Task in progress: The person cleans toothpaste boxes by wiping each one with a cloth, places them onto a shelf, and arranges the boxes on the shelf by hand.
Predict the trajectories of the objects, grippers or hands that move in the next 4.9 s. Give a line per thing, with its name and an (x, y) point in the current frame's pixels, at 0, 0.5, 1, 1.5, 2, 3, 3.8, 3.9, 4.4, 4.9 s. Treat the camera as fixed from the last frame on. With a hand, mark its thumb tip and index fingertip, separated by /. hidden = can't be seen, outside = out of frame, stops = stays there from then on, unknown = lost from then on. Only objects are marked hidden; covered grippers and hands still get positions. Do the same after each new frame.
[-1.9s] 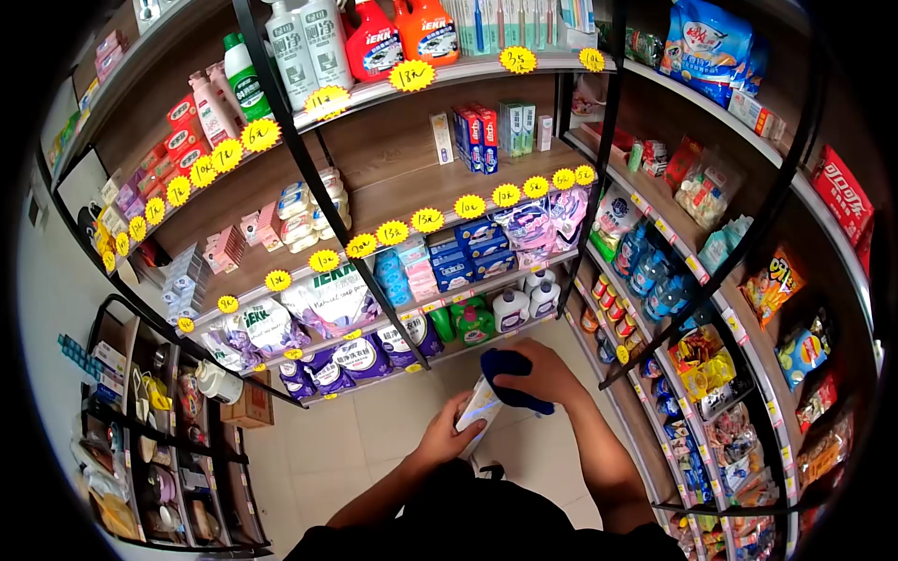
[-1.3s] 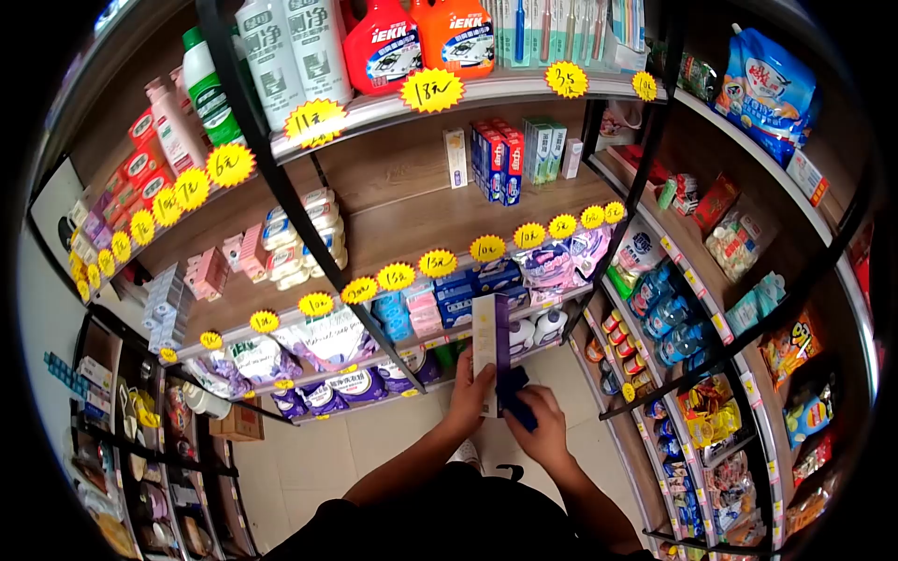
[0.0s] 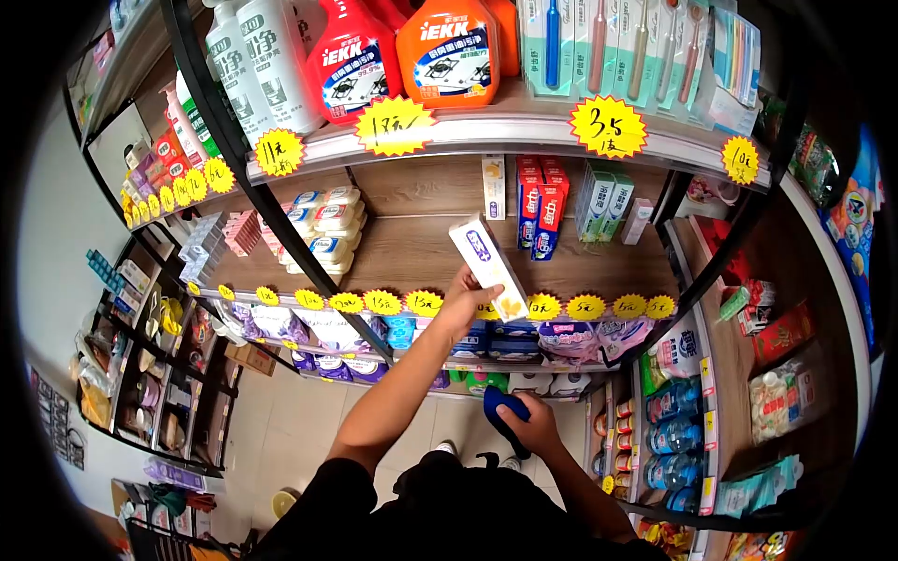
blue cloth: (505, 415) (495, 401) (478, 378) (472, 375) (473, 377) (425, 422) (223, 467) (212, 462) (172, 396) (156, 347)
white and purple toothpaste box: (488, 268) (491, 204) stops
left hand: (502, 290)/(496, 265) (494, 223)/(490, 206) (492, 211)/(482, 198) (495, 209)/(483, 195) (496, 210)/(481, 193) (422, 417)/(424, 410) (217, 467)/(224, 461) (204, 461)/(210, 458) (168, 404)/(173, 406) (152, 374)/(155, 373)
right hand: (501, 410)/(507, 395) (490, 404)/(501, 396) (473, 379)/(485, 373) (467, 377)/(479, 370) (469, 379)/(480, 372) (428, 428)/(430, 407) (218, 460)/(222, 454) (208, 459)/(214, 455) (168, 384)/(173, 390) (153, 331)/(154, 337)

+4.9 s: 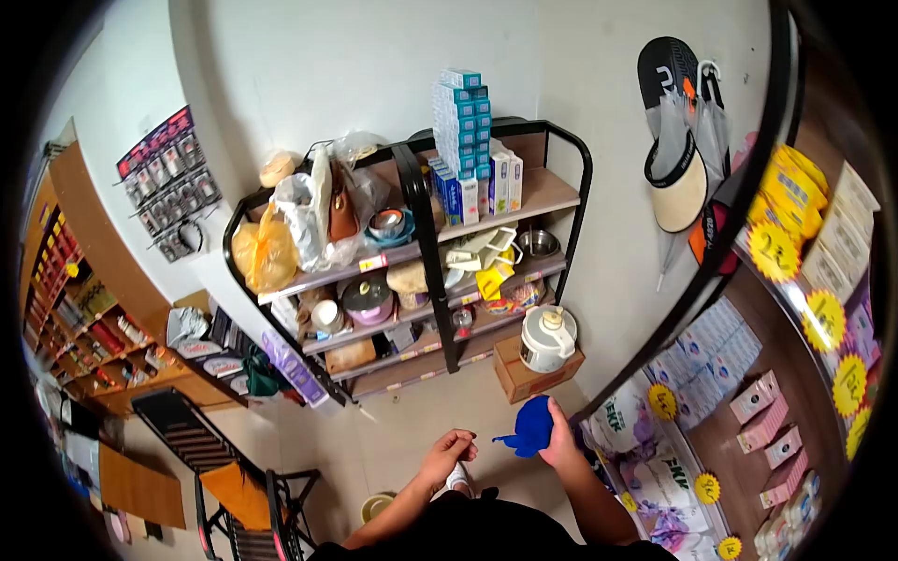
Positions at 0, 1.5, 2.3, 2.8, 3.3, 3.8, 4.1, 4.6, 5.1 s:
blue cloth: (530, 426) (531, 180) (535, 206) (519, 236) (482, 353) (464, 528) outside hidden hidden
white and purple toothpaste box: (515, 184) (521, 177) (519, 216) (501, 289) (531, 355) (534, 506) outside outside outside
left hand: (467, 437)/(474, 437) (480, 247)/(484, 251) (514, 230)/(512, 206) (496, 272)/(510, 268) (529, 330)/(536, 353) (549, 490)/(535, 524) outside outside outside
right hand: (552, 398)/(536, 398) (526, 177)/(529, 165) (526, 201)/(529, 190) (513, 241)/(530, 229) (461, 357)/(479, 340) (444, 526)/(449, 514) outside unknown

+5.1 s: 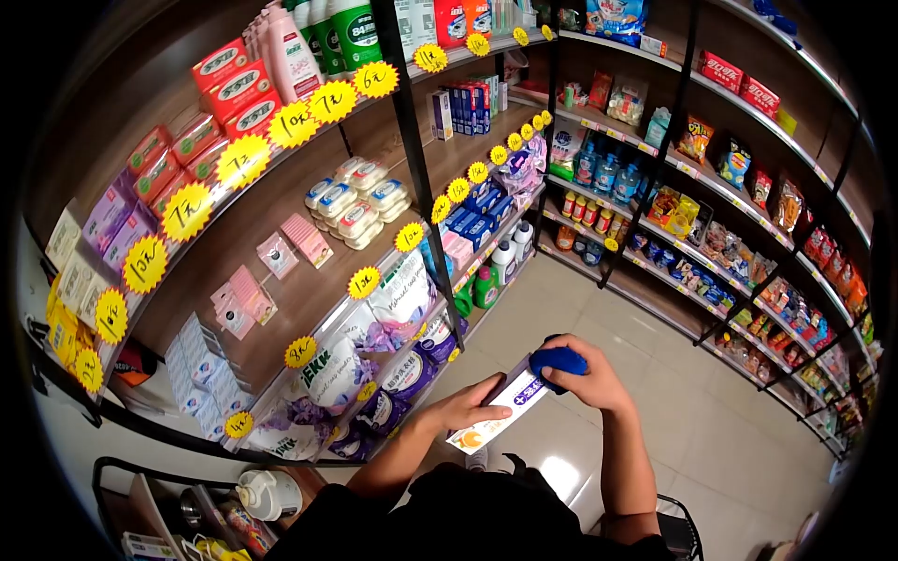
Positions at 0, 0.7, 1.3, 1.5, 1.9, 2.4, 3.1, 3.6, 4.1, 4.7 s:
blue cloth: (557, 366) (641, 271) (646, 263) (641, 207) (602, 194) (575, 140) (582, 137) (556, 124) (493, 130) (477, 144)
white and purple toothpaste box: (501, 407) (591, 325) (628, 277) (627, 258) (590, 202) (580, 186) (577, 155) (537, 125) (461, 113) (446, 112)
left hand: (510, 412)/(517, 387) (579, 311)/(597, 314) (612, 268)/(632, 268) (619, 239)/(637, 248) (583, 191)/(577, 188) (576, 177)/(558, 170) (572, 152)/(569, 149) (541, 123)/(527, 123) (468, 119)/(453, 113) (456, 122)/(444, 117)
right hand: (546, 370)/(546, 351) (635, 283)/(635, 262) (649, 275)/(644, 257) (640, 221)/(639, 199) (608, 209)/(596, 187) (575, 149)/(571, 132) (576, 131)/(569, 131) (547, 119)/(538, 118) (476, 115)/(472, 113) (459, 128)/(460, 129)

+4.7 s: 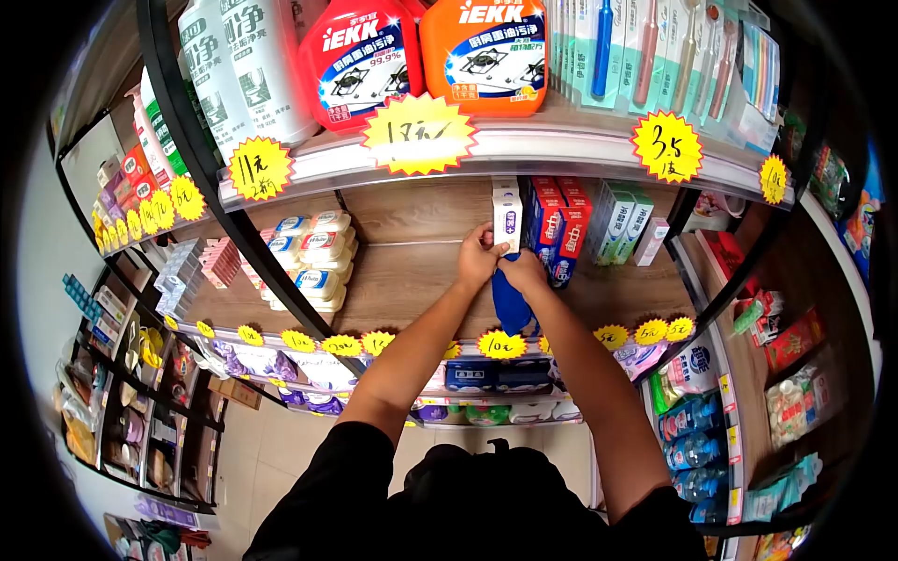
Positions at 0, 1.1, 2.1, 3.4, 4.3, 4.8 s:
blue cloth: (511, 299) (509, 291) (481, 330) (207, 542) (135, 424) (128, 375)
left hand: (506, 244)/(495, 225) (507, 239)/(490, 221) (469, 297)/(481, 303) (197, 537)/(202, 535) (127, 423)/(133, 424) (124, 373)/(127, 374)
right hand: (497, 259)/(515, 257) (498, 249)/(513, 252) (488, 299)/(501, 288) (197, 533)/(201, 525) (129, 415)/(135, 421) (123, 366)/(127, 367)

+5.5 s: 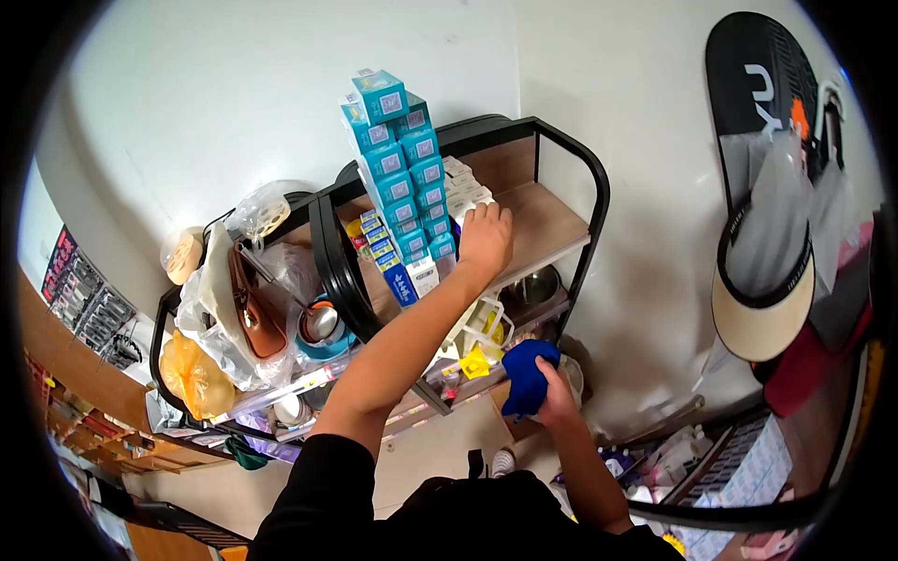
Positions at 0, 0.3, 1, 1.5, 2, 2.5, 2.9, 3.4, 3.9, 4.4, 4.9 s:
blue cloth: (528, 376) (530, 346) (556, 324) (516, 365) (451, 437) (439, 517) (491, 559) outside outside outside outside
white and purple toothpaste box: (491, 215) (487, 204) (533, 245) (499, 333) (445, 409) (444, 464) (485, 514) outside outside outside outside
left hand: (503, 233)/(503, 219) (497, 219)/(498, 205) (531, 248)/(535, 219) (502, 342)/(495, 310) (425, 411)/(430, 373) (419, 458)/(435, 418) (472, 554)/(483, 510) outside outside outside outside
right hand: (541, 358)/(528, 352) (542, 329)/(529, 327) (563, 313)/(560, 307) (515, 362)/(525, 343) (437, 440)/(455, 420) (428, 516)/(443, 504) (475, 556)/(501, 548) outside outside outside outside

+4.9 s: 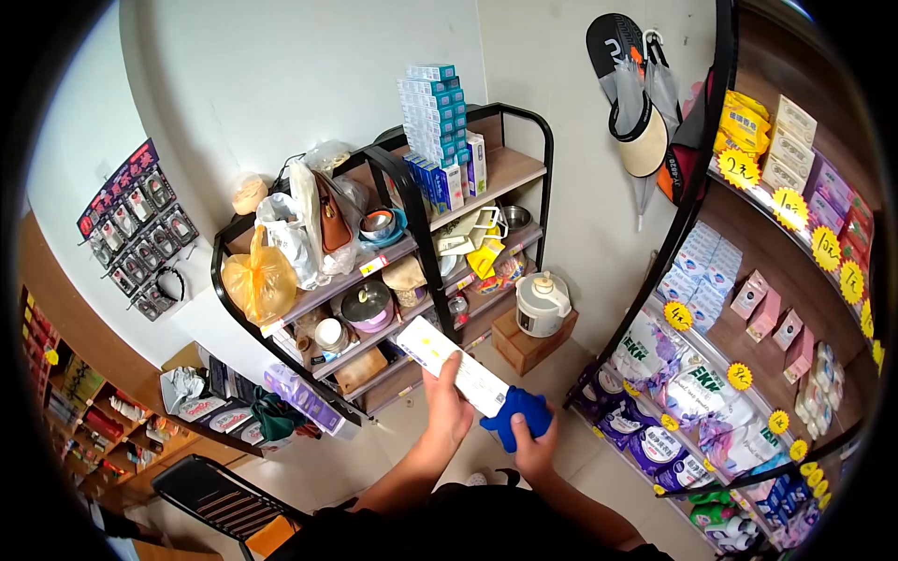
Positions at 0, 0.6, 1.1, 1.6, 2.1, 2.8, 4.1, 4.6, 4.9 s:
blue cloth: (518, 417) (667, 431) (705, 489) (720, 539) outside outside outside outside hidden
white and purple toothpaste box: (455, 367) (647, 427) (705, 474) (706, 533) (716, 546) outside outside outside (747, 560)
left hand: (454, 356)/(449, 346) (649, 417)/(657, 406) (711, 468)/(717, 443) (713, 531)/(731, 507) (723, 544)/(735, 519) outside/(727, 546) outside outside/(755, 552) (752, 553)/(755, 549)
right hand: (514, 420)/(527, 402) (656, 443)/(670, 418) (693, 496)/(722, 475) (709, 541)/(736, 532) outside outside outside unknown

